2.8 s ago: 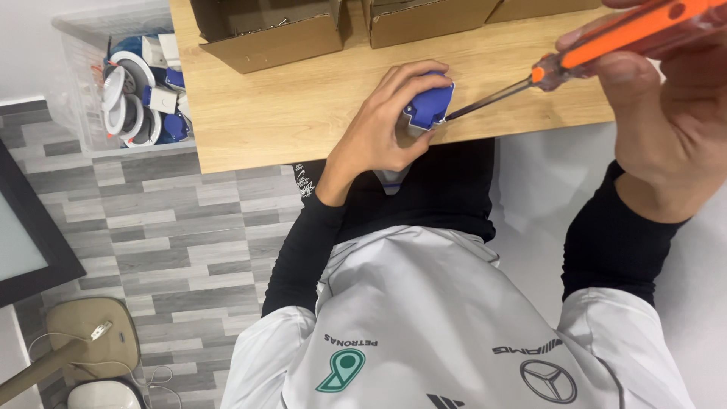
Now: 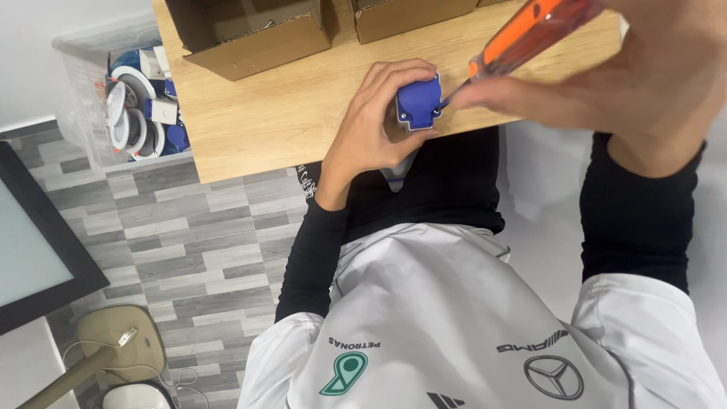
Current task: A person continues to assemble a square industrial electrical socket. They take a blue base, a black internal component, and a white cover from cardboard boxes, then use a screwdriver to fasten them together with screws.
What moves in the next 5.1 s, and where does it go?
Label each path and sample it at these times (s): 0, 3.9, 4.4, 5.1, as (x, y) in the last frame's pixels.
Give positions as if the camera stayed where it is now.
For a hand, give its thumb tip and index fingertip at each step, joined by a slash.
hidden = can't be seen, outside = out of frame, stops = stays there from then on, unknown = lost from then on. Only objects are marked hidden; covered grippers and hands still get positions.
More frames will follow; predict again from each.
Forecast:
orange-handled screwdriver: (502, 52) (569, 20) (509, 41) (514, 65)
assembled blue and white socket: (418, 103) (418, 106) (422, 102) (456, 122)
left hand: (438, 131)/(433, 77) (434, 138)/(416, 67) (451, 126)/(410, 72) (432, 145)/(455, 100)
right hand: (468, 94)/(525, 44) outside (537, 37)/(584, 8) (534, 95)/(511, 53)

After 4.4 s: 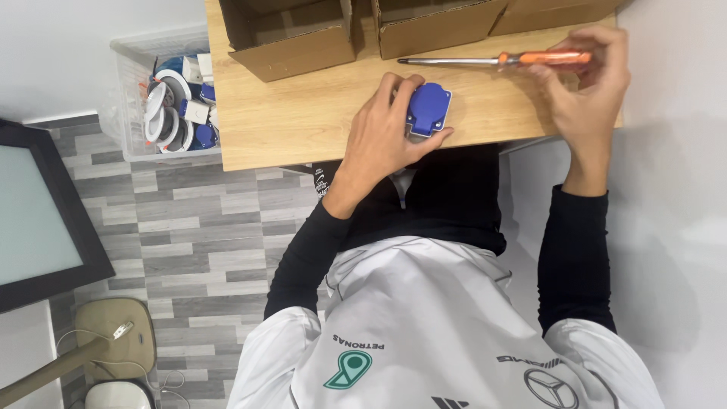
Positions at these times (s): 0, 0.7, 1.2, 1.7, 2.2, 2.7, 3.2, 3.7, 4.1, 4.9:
assembled blue and white socket: (427, 110) (454, 124) (452, 121) (445, 119) (447, 116) (443, 104) (437, 99) (433, 93) (431, 90) (431, 98)
left hand: (452, 134)/(419, 83) (433, 146)/(453, 102) (449, 174)/(423, 74) (442, 146)/(441, 94) (442, 140)/(428, 72) (431, 136)/(437, 94) (432, 122)/(423, 63) (429, 138)/(417, 61) (427, 122)/(420, 71) (425, 120)/(417, 66)
right hand: (534, 62)/(573, 38) (522, 101)/(506, 69) (469, 136)/(477, 88) (471, 153)/(473, 72) (461, 139)/(469, 89) (475, 103)/(464, 58) (454, 137)/(464, 81) (459, 118)/(458, 66) (455, 142)/(467, 62) (454, 127)/(454, 95)

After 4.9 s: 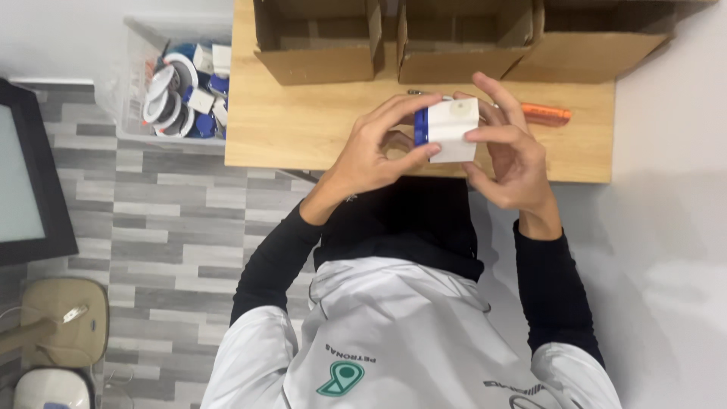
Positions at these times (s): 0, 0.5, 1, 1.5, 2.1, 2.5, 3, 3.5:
assembled blue and white socket: (446, 130) (444, 119) (434, 123) (434, 126) (426, 127) (415, 132) (275, 104) (172, 99)
left hand: (437, 149)/(438, 98) (440, 168)/(431, 80) (429, 153)/(431, 113) (422, 149)/(422, 85) (421, 162)/(424, 115) (409, 166)/(402, 101) (277, 133)/(252, 92) (188, 103)/(157, 85)
right hand: (462, 160)/(469, 131) (457, 156)/(475, 92) (468, 145)/(469, 74) (438, 161)/(453, 112) (444, 154)/(446, 96) (429, 164)/(434, 123) (429, 165)/(420, 128) (432, 148)/(431, 138)

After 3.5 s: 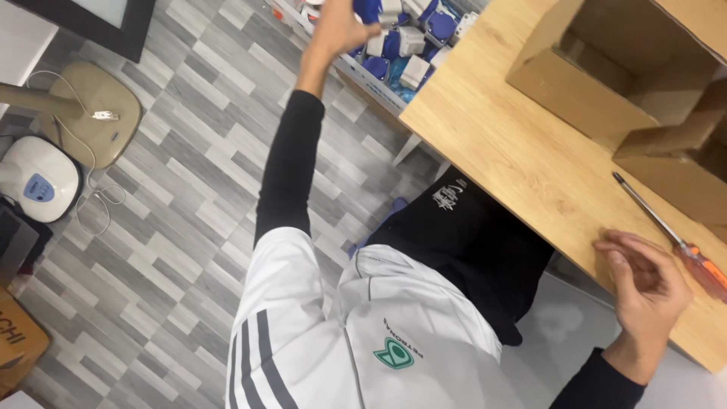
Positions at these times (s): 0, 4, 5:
blue socket face with black insert: hidden outside (634, 218)
left hand: (383, 26)/outside outside (634, 239)/(648, 239)
right hand: (612, 249)/(621, 241) outside outside

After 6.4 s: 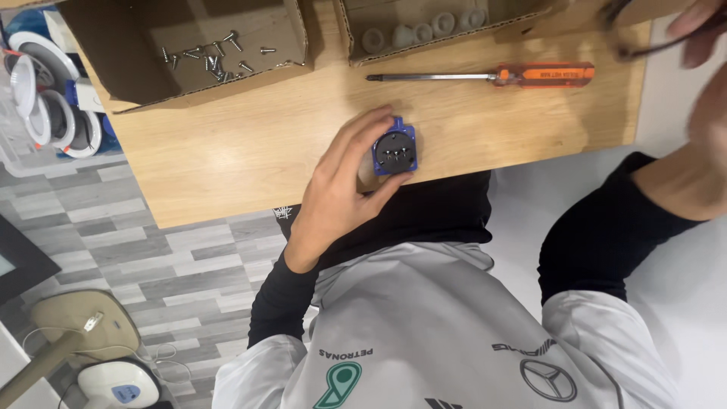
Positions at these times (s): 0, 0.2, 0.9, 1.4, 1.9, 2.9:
blue socket face with black insert: (394, 150) (393, 144) (387, 135) (390, 134) stops
black square gasket: (659, 25) (527, 85) (401, 145) (397, 137) stops
left hand: (412, 172)/(392, 120) (407, 174)/(383, 125) (381, 169)/(375, 154) (385, 152)/(372, 145) (386, 161)/(375, 149) (382, 144)/(385, 154)
right hand: outside/(667, 48) (580, 48)/(601, 49) (428, 138)/(429, 128) (419, 164)/(426, 156) (418, 155)/(420, 154) (412, 151)/(416, 151)

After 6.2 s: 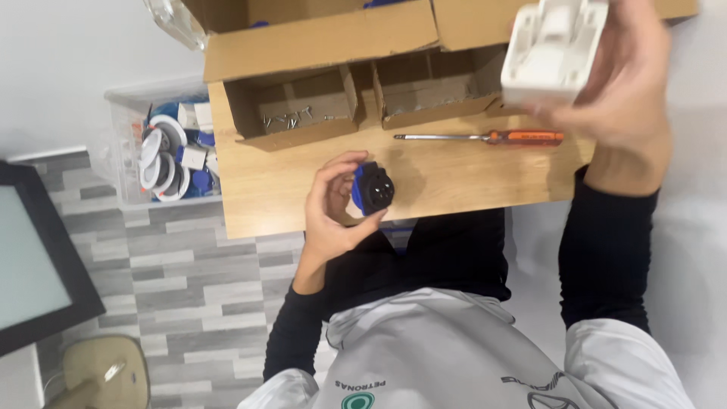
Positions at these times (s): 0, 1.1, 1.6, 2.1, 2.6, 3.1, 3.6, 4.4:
blue socket face with black insert: (371, 189) (419, 192) stops
white square socket housing: (554, 50) (432, 197) (431, 196) (431, 195) (413, 208) stops
cardboard box of white grommets: (437, 86) (437, 86) (437, 86) (437, 86) (437, 86) (444, 88) (455, 91) (445, 95)
left hand: (385, 210)/(356, 167) (427, 217)/(423, 187) (432, 216)/(415, 187) (431, 214)/(417, 189) (408, 126)/(406, 106) (392, 147)/(407, 144) (397, 156)/(409, 153) (396, 154)/(403, 148)
right hand: (517, 130)/(560, 21) (417, 221)/(417, 168) (417, 221)/(415, 167) (431, 232)/(409, 159) (475, 87)/(456, 74) (435, 105)/(430, 99) (407, 114)/(421, 117) (535, 160)/(548, 144)

